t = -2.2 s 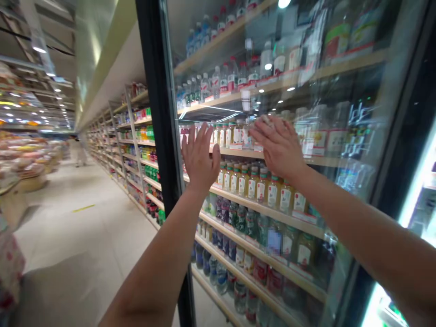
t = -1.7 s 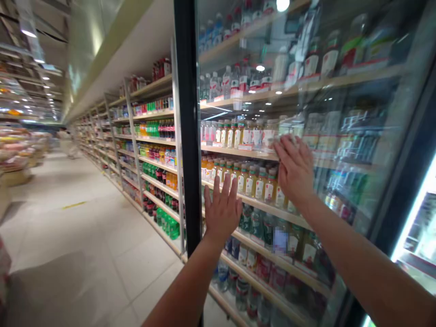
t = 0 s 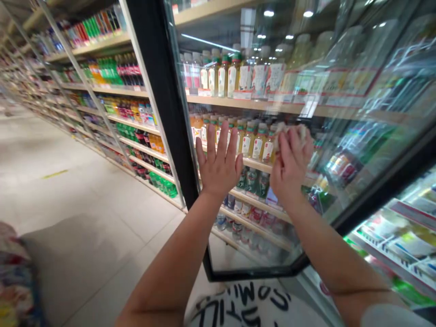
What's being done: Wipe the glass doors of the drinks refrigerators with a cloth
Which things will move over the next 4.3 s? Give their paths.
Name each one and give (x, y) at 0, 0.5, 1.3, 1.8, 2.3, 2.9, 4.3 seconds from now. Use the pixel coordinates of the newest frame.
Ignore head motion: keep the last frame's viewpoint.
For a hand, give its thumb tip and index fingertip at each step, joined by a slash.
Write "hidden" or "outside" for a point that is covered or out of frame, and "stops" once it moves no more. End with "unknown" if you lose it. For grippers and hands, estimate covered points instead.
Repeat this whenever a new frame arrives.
small whitish cloth: (292, 134) (279, 145) (311, 127) (345, 73) (354, 40) (344, 58) (329, 91)
left hand: (240, 156)/(237, 128) (240, 153)/(236, 126) (285, 68)/outside (293, 59)/outside (294, 58)/outside (294, 57)/(290, 29) (298, 54)/(306, 4)
right hand: (276, 161)/(274, 139) (275, 161)/(274, 140) (296, 153)/(301, 129) (324, 108)/(326, 74) (328, 84)/(322, 54) (328, 97)/(329, 65) (314, 121)/(310, 94)

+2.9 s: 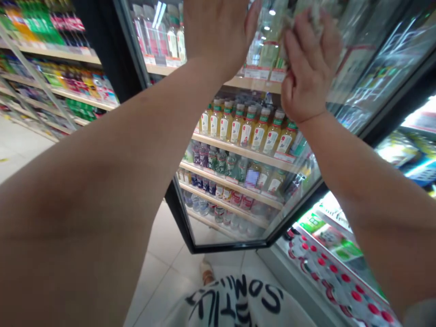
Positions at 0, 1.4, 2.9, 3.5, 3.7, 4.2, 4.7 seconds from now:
small whitish cloth: (308, 18) (294, 60) outside (337, 5) (403, 8) (371, 42) (369, 60)
left hand: (256, 9)/outside (259, 3)/outside (285, 14)/outside (281, 14)/outside (270, 20)/outside (275, 11)/outside (271, 15)/outside
right hand: (293, 67)/(294, 27) (280, 96)/(276, 63) (324, 41)/outside (318, 60)/(313, 19) (351, 68)/(359, 27) (335, 91)/(338, 60) (340, 102)/(352, 69)

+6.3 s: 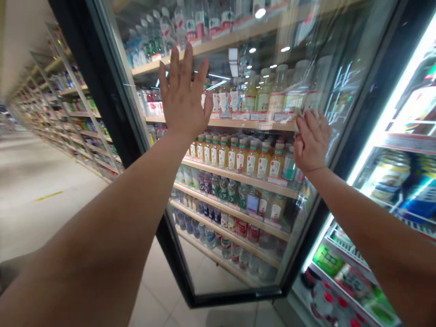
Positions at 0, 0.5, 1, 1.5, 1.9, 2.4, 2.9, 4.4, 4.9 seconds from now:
small whitish cloth: (308, 115) (313, 116) (295, 129) (262, 119) (233, 85) (202, 140) (185, 150) hidden hidden
left hand: (218, 98)/(208, 61) (212, 97)/(204, 64) (208, 156)/(205, 133) (205, 183)/(198, 167) (202, 182)/(201, 175) (206, 224)/(208, 213) (204, 223)/(211, 215) (198, 89)/(198, 45) (199, 87)/(197, 47)
right hand: (297, 141)/(296, 119) (300, 141)/(300, 119) (290, 153)/(286, 134) (257, 148)/(249, 126) (229, 119)/(212, 86) (205, 169)/(185, 154) (191, 175)/(172, 165) (191, 234)/(179, 230) (200, 220)/(185, 212)

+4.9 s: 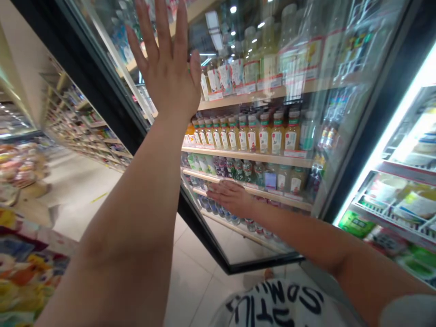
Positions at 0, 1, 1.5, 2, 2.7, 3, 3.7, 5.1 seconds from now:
small whitish cloth: hidden hidden hidden hidden hidden (273, 93) (343, 24) (279, 69)
left hand: (196, 57)/(183, 4) (190, 59)/(176, 13) (192, 56)/(179, 19) (220, 113)/(230, 66) (230, 123)/(234, 82) (230, 123)/(235, 82) (228, 118)/(232, 80) (228, 114)/(234, 78)

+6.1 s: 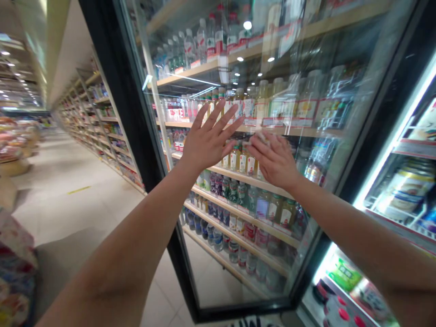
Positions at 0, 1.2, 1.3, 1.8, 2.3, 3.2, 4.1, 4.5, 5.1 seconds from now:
small whitish cloth: (261, 139) (253, 103) (271, 90) (274, 101) (252, 129) (247, 89) (275, 138) (296, 134) (308, 156)
left hand: (236, 142)/(245, 118) (235, 143)/(245, 119) (235, 142)/(242, 119) (229, 144)/(234, 125) (219, 166)/(224, 149) (218, 165)/(224, 150) (222, 163)/(227, 143) unknown
right hand: (264, 155)/(250, 141) (256, 128)/(243, 107) (261, 125)/(252, 101) (269, 125)/(260, 101) (252, 152)/(236, 137) (242, 121)/(228, 100) (278, 156)/(261, 146) (293, 155)/(280, 140) (306, 170)/(300, 154)

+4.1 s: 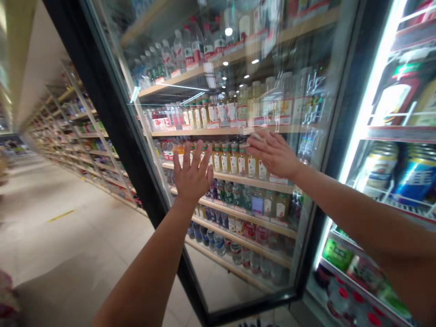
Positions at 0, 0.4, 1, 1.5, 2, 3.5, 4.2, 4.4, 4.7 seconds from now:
small whitish cloth: (258, 137) (275, 132) (289, 151) (251, 157) (244, 140) (244, 156) (283, 119) (237, 178) (258, 132)
right hand: (262, 154)/(245, 146) (276, 151)/(262, 139) (290, 163)/(282, 150) (255, 170)/(239, 164) (244, 161)/(229, 153) (250, 167)/(234, 161) (277, 141)/(274, 120) (243, 189)/(227, 184) (251, 157)/(243, 138)

